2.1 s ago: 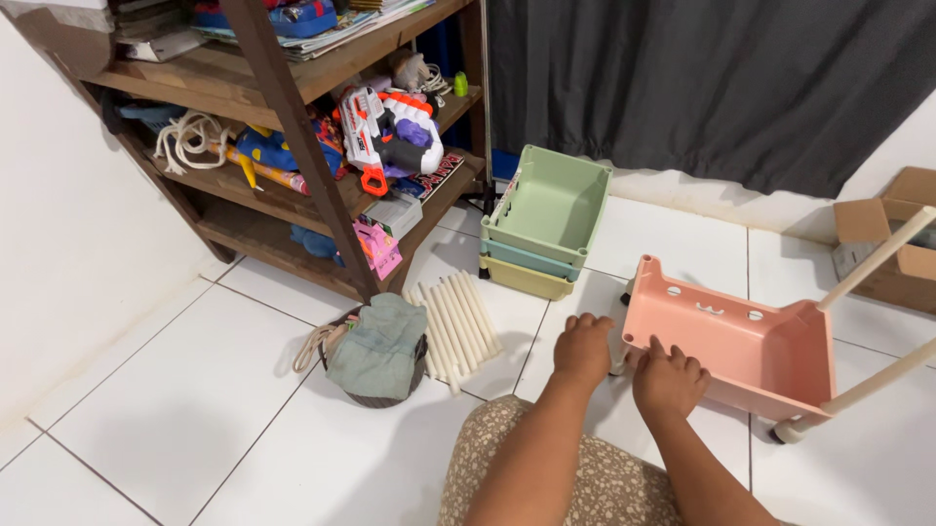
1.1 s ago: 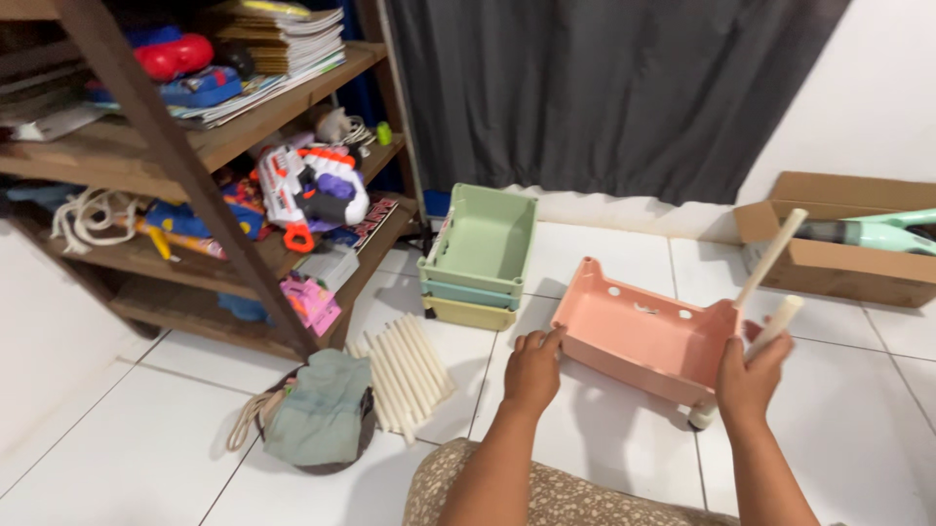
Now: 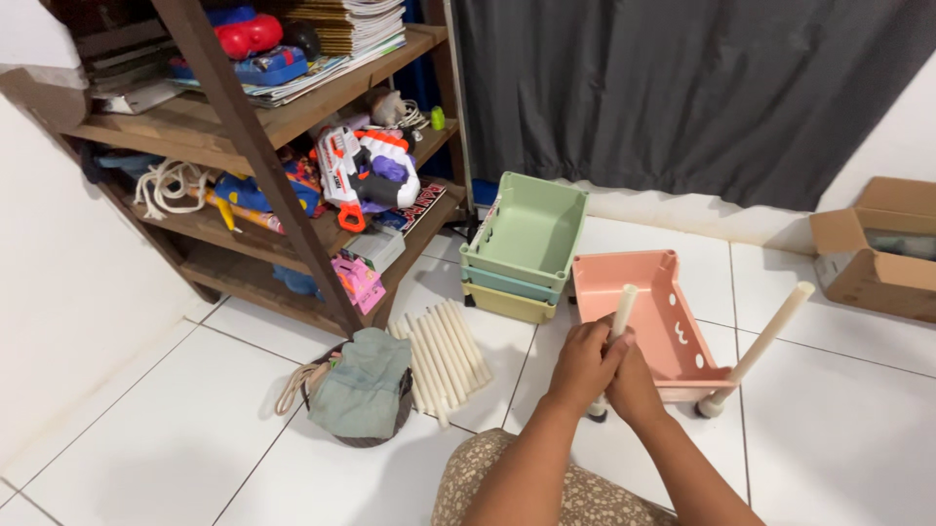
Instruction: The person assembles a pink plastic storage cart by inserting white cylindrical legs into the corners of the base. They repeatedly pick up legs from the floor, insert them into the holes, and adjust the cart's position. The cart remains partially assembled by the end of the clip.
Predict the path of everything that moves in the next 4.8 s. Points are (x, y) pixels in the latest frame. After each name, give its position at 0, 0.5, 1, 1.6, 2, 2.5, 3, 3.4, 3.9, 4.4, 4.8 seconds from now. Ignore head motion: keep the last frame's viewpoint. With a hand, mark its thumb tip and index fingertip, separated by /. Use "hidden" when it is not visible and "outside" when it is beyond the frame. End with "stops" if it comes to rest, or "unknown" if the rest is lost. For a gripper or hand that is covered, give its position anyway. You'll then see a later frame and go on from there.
white cylindrical leg: (617, 329) (585, 315) (580, 311) stops
left hand: (628, 341)/(618, 320) (594, 324)/(580, 318) (574, 345)/(578, 327) (578, 343)/(574, 334) (581, 339)/(566, 335) (569, 346)/(576, 334) (583, 341)/(567, 335) (579, 346)/(575, 325) (569, 346)/(577, 332) stops
right hand: (600, 352)/(604, 336) (586, 374)/(594, 379) (580, 370)/(585, 371) (587, 375)/(582, 369) (585, 375)/(583, 374) (583, 375)/(578, 361) (580, 374)/(579, 369) stops

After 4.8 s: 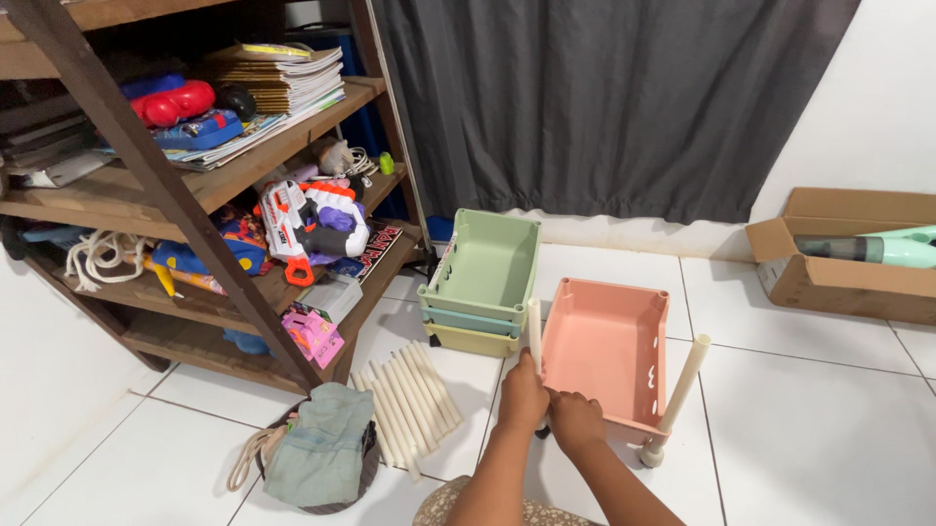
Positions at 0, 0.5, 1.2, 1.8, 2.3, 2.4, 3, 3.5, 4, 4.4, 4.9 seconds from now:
white cylindrical leg: (535, 345) (535, 346) (532, 345) (535, 347) (534, 344) (535, 343) (537, 347) (502, 320) (486, 321) (429, 333) (408, 382)
left hand: (535, 383)/(537, 364) (534, 383)/(538, 364) (533, 377)/(541, 364) (537, 384)/(536, 363) (537, 381)/(530, 362) (539, 378)/(528, 362) (547, 393)/(535, 378) (542, 364)/(525, 364) (517, 370)/(501, 369) (465, 385)/(452, 387) (433, 417)/(434, 417)

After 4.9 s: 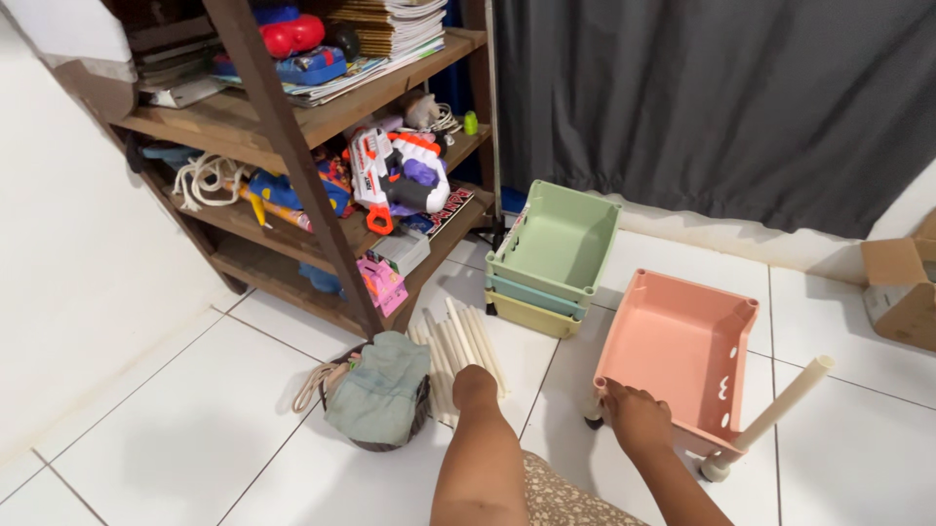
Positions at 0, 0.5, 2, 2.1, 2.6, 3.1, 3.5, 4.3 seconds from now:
pink plastic cart base with wheels: (677, 358) (676, 355) (681, 351) (682, 350) (673, 353) (676, 351) (782, 384) (800, 419)
white cylindrical leg: (782, 403) (782, 403) (767, 401) (765, 402) (749, 398) (750, 399) (742, 394) (689, 361)
left hand: (482, 380)/(483, 380) (475, 386)/(474, 389) (731, 436)/(731, 414) (739, 442)/(735, 416) (735, 434)/(732, 422) (738, 437)/(729, 425) (717, 438)/(723, 418) (677, 401)/(672, 385)
right hand: (604, 395)/(605, 381) (604, 395)/(607, 381) (728, 442)/(730, 418) (729, 445)/(728, 423) (706, 455)/(714, 430) (709, 455)/(720, 425) (702, 459)/(720, 429) (686, 466)/(684, 420)

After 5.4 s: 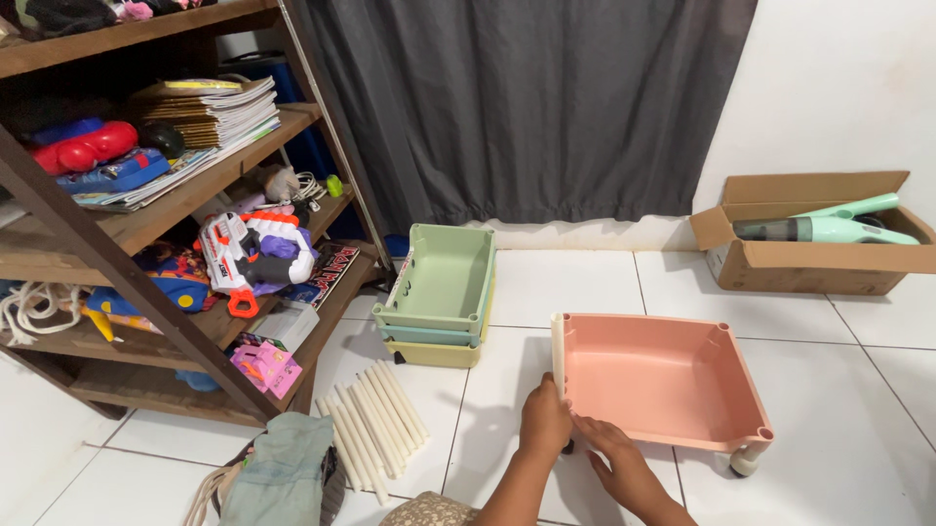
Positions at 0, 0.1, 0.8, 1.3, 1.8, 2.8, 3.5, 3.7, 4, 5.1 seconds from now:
pink plastic cart base with wheels: (658, 380) (659, 380) (646, 381) (651, 377) (656, 373) (657, 373) (651, 369) (653, 371) (649, 368) (605, 349)
white cylindrical leg: (559, 359) (559, 360) (549, 368) (554, 365) (562, 362) (560, 362) (556, 356) (535, 333) (539, 330) (385, 352)
left hand: (565, 400)/(560, 381) (564, 398)/(561, 385) (561, 396)/(544, 387) (565, 413)/(557, 391) (572, 404)/(559, 398) (570, 410)/(559, 394) (567, 400)/(554, 397) (567, 389)/(550, 379) (560, 379)/(548, 376) (421, 393)/(410, 405)
right hand: (591, 458)/(574, 412) (591, 457)/(573, 410) (589, 464)/(567, 421) (593, 458)/(568, 414) (600, 452)/(578, 414) (599, 454)/(579, 409) (603, 457)/(572, 409) (604, 460)/(573, 410) (597, 458)/(570, 408) (495, 387)/(492, 354)

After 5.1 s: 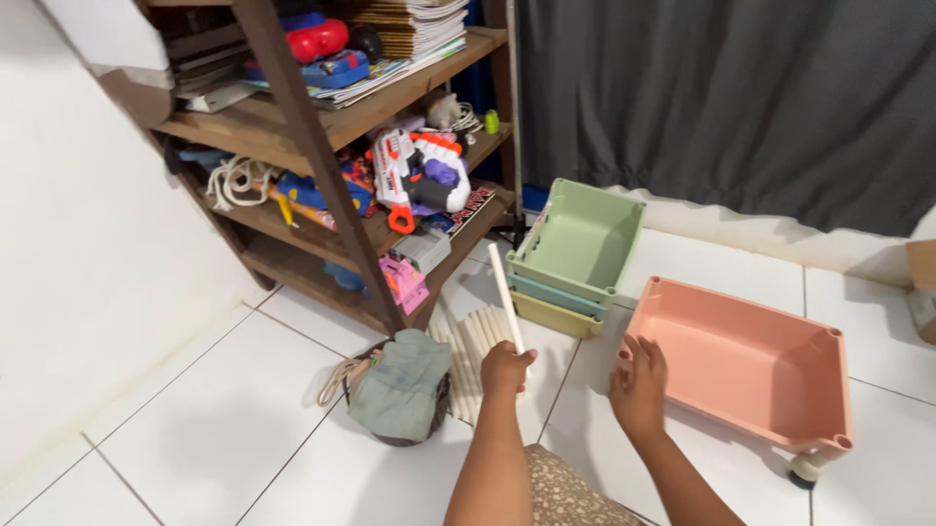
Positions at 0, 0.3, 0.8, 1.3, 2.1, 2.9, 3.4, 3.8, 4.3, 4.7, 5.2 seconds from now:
white cylindrical leg: (507, 302) (501, 297) (492, 299) (480, 323) (472, 354) hidden hidden hidden hidden hidden hidden
bunch of white cylindrical legs: (471, 358) (471, 358) (471, 358) (471, 358) (471, 358) (478, 352) (484, 353) (499, 361) (499, 365) (508, 376) (508, 376)
left hand: (534, 352)/(520, 360) (527, 349)/(522, 345) (523, 349)/(518, 331) (500, 368)/(479, 358) (486, 392)/(475, 390) (496, 359)/(467, 345) (486, 350)/(465, 343) (499, 360)/(479, 349) (499, 356)/(478, 353) (594, 299)/(582, 284) (680, 374)/(678, 337)
right hand: (619, 371)/(626, 336) (542, 347)/(549, 336) (532, 369)/(532, 358) (516, 388)/(527, 372) (519, 385)/(527, 375) (533, 390)/(537, 367) (523, 384)/(525, 357) (536, 401)/(540, 372) (538, 403)/(541, 369) (677, 369)/(672, 329) (874, 452)/(898, 416)

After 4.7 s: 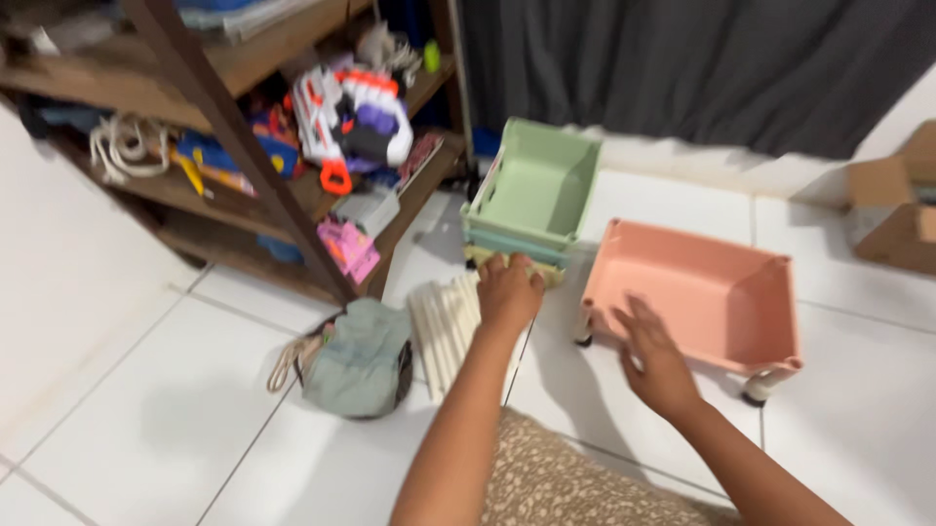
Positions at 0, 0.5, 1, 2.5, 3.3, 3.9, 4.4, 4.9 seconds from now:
pink plastic cart base with wheels: (692, 300) (692, 300) (677, 326) (681, 340) (669, 339) (678, 338) (673, 339) (684, 342)
left hand: (538, 281)/(525, 265) (627, 351)/(623, 314) (599, 361)/(589, 320) (574, 346)/(577, 331) (563, 341)/(566, 327) (568, 341)/(570, 327) (518, 328)/(518, 320) (461, 357)/(455, 355)
right hand: (623, 350)/(616, 309) (806, 413)/(827, 377) (771, 419)/(793, 380) (798, 413)/(787, 394) (778, 408)/(770, 391) (784, 409)/(775, 391) (780, 409)/(774, 389) (644, 396)/(643, 362)

